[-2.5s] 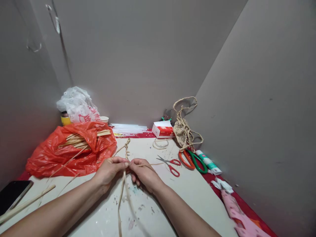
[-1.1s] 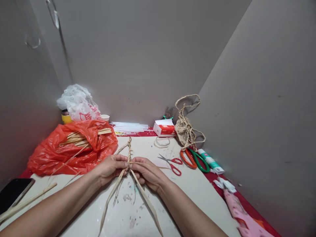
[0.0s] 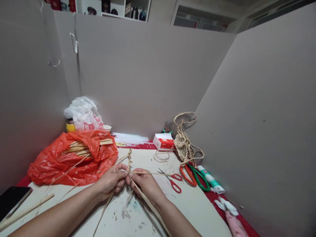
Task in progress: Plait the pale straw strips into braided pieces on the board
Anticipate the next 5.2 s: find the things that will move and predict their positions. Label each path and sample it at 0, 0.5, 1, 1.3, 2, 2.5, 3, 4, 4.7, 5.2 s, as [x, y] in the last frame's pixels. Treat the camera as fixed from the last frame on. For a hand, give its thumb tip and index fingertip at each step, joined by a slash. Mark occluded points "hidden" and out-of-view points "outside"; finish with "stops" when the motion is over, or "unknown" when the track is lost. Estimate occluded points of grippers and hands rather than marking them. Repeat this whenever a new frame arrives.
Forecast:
left hand: [130, 172]/[127, 172] [129, 173]/[126, 172] [129, 174]/[127, 173] [129, 173]/[127, 173] [131, 174]/[127, 173] [130, 174]/[128, 172] [132, 172]/[129, 173] [132, 173]/[130, 173] [133, 173]/[130, 175] [133, 176]/[130, 178]
right hand: [129, 173]/[132, 180] [136, 166]/[140, 170] [130, 185]/[136, 193] [126, 182]/[129, 184] [146, 165]/[147, 169] [133, 172]/[139, 179] [134, 174]/[138, 179] [135, 181]/[142, 196] [133, 179]/[136, 194] [132, 182]/[133, 184]

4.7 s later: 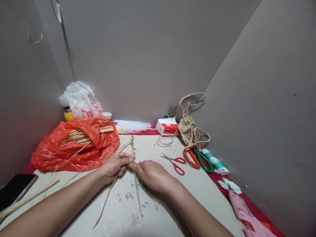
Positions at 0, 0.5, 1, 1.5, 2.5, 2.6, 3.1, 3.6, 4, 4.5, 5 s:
left hand: [134, 159]/[132, 160] [135, 161]/[132, 163] [132, 164]/[130, 164] [133, 162]/[131, 163] [135, 163]/[132, 164] [135, 164]/[132, 165] [135, 162]/[132, 167] [133, 162]/[129, 164] [133, 163]/[130, 163] [133, 162]/[132, 162] [130, 169]/[134, 170]
right hand: [135, 164]/[139, 177] [134, 167]/[135, 169] [130, 171]/[136, 174] [132, 166]/[135, 170] [134, 162]/[139, 171] [133, 163]/[138, 172] [133, 169]/[135, 172] [131, 160]/[139, 172] [126, 163]/[130, 172] [129, 165]/[134, 170] [130, 166]/[134, 173]

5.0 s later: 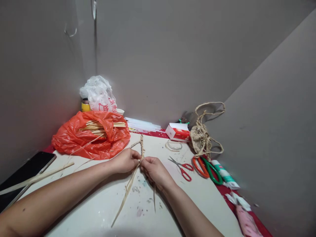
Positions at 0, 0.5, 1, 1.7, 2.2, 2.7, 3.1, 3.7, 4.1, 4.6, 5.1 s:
left hand: [140, 164]/[143, 165] [144, 167]/[144, 165] [139, 157]/[139, 152] [146, 167]/[144, 171] [142, 166]/[144, 167] [146, 162]/[139, 166] [146, 163]/[140, 166] [143, 164]/[141, 168] [143, 164]/[139, 166] [146, 163]/[139, 164] [145, 162]/[141, 165]
right hand: [140, 161]/[143, 168] [140, 161]/[145, 169] [143, 161]/[148, 165] [144, 163]/[149, 168] [143, 162]/[149, 167] [141, 165]/[147, 169] [142, 166]/[146, 172] [145, 168]/[146, 173] unknown

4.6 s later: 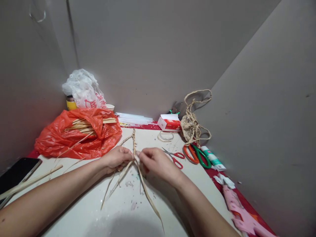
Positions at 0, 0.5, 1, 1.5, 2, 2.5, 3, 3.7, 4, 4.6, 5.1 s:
left hand: [137, 158]/[130, 160] [137, 157]/[133, 161] [134, 162]/[135, 166] [138, 168]/[138, 167] [136, 159]/[136, 161] [135, 159]/[134, 167] [134, 160]/[130, 166] [138, 160]/[133, 164] [138, 156]/[133, 162] [136, 160]/[136, 165] [139, 164]/[138, 167]
right hand: [135, 157]/[141, 170] [133, 154]/[136, 165] [135, 159]/[134, 164] [133, 161]/[136, 165] [134, 159]/[135, 164] [136, 164]/[136, 169] [140, 163]/[142, 170] [135, 176]/[142, 185] [135, 153]/[138, 164] [135, 156]/[140, 166] [133, 160]/[140, 165]

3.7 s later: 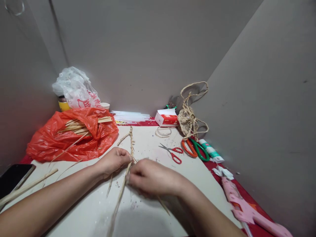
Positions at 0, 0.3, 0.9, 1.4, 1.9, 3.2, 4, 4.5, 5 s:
left hand: [135, 158]/[130, 163] [135, 155]/[130, 162] [133, 158]/[133, 164] [136, 163]/[136, 165] [132, 157]/[132, 156] [132, 161]/[130, 166] [136, 159]/[131, 164] [135, 161]/[133, 166] [134, 169]/[133, 172]
right hand: [133, 175]/[140, 184] [132, 152]/[135, 163] [131, 155]/[137, 164] [130, 159]/[137, 164] [132, 158]/[133, 163] [134, 167]/[133, 176] [134, 152]/[137, 162] [133, 158]/[138, 168] [132, 162]/[134, 168]

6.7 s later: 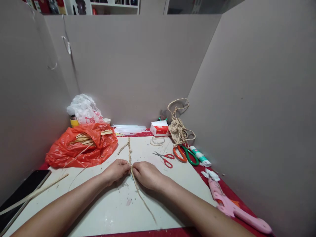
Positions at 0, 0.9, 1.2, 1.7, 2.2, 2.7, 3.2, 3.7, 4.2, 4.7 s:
pale straw braid with loose strands: [130, 161] [129, 161] [127, 161] [127, 162] [126, 164] [125, 165] [124, 164] [124, 166] stops
left hand: [131, 168]/[129, 171] [131, 167]/[126, 170] [129, 168]/[126, 172] [126, 173]/[128, 177] [130, 173]/[130, 177] [94, 163]/[94, 166] [86, 149]/[88, 149] [109, 176]/[113, 176] [80, 173]/[82, 174] [81, 172]/[83, 174]
right hand: [134, 169]/[134, 174] [131, 160]/[134, 170] [126, 165]/[128, 174] [128, 169]/[128, 174] [125, 171]/[128, 175] [124, 172]/[124, 175] [123, 171]/[124, 175] [124, 171]/[124, 178] stops

